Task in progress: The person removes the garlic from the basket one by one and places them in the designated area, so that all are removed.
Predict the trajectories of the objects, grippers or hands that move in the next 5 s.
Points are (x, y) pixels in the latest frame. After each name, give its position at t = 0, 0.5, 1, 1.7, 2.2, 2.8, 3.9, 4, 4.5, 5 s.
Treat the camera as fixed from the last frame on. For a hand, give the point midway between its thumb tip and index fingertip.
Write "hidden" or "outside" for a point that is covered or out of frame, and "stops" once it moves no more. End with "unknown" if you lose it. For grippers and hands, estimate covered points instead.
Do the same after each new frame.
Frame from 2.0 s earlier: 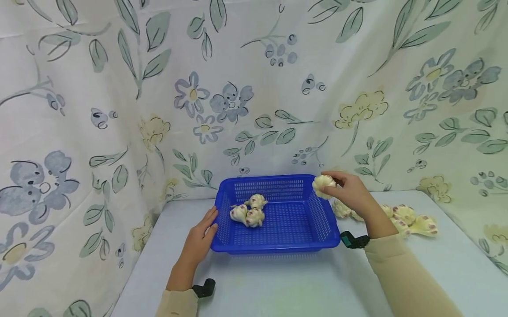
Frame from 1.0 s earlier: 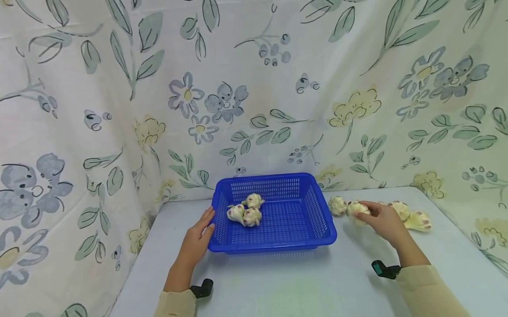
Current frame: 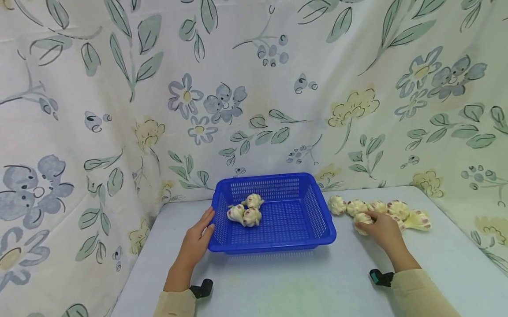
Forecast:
right hand: (363, 220) (365, 219) (366, 219) (366, 219) (364, 217) (358, 205) (279, 189) (271, 194) (247, 203) (244, 213)

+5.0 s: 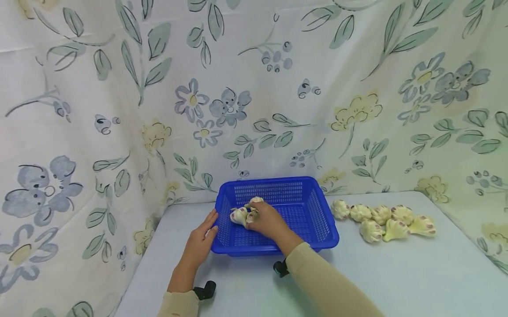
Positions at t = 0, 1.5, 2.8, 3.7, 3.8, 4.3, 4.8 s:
garlic bulb: (252, 218) (250, 235) (250, 238) (247, 223) (251, 220) (284, 204) (342, 194)
right hand: (247, 215) (247, 237) (248, 244) (243, 226) (247, 221) (281, 204) (342, 194)

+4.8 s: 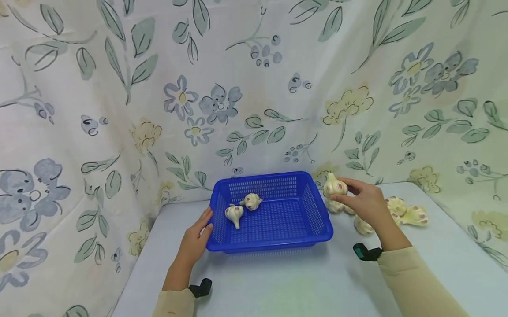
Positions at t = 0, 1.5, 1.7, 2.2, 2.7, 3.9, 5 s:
garlic bulb: (335, 188) (343, 221) stops
right hand: (335, 189) (344, 224) (344, 223) (343, 218) (343, 216) (264, 179) (252, 210)

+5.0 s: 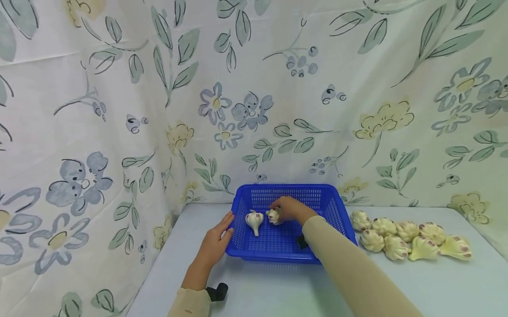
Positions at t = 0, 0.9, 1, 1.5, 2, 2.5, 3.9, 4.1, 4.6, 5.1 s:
garlic bulb: (275, 217) (277, 218) (277, 218) (275, 217) (276, 204) (313, 197) (454, 272) (448, 273) (450, 266) (454, 266)
right hand: (273, 217) (275, 220) (276, 223) (273, 223) (274, 208) (311, 198) (456, 271) (452, 270) (456, 263) (459, 261)

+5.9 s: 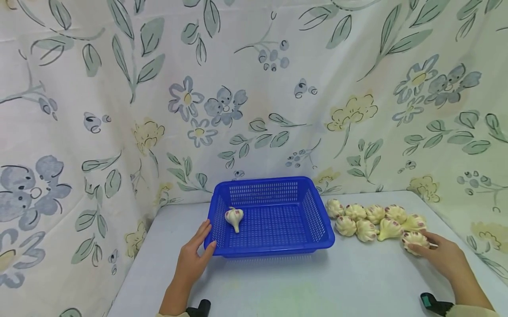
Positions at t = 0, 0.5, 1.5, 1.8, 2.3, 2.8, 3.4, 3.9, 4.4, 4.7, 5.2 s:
garlic bulb: (234, 217) (234, 217) (234, 217) (234, 217) (234, 217) (233, 218) (232, 220) (231, 221) (234, 218) (237, 212) (256, 195)
right hand: (419, 239) (417, 238) (323, 176) (269, 181) (231, 194) (231, 212) (229, 220) (227, 223) (228, 218) (232, 213) (252, 195)

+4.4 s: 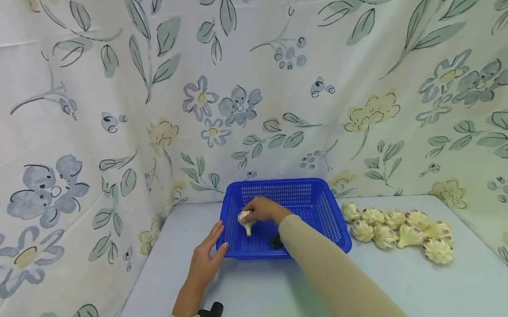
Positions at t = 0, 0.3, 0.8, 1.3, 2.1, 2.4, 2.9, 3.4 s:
garlic bulb: (246, 219) (249, 213) (269, 197) (312, 185) (395, 215) (411, 233) (407, 255) (408, 254)
right hand: (240, 220) (244, 214) (265, 196) (311, 183) (395, 213) (414, 232) (409, 250) (410, 250)

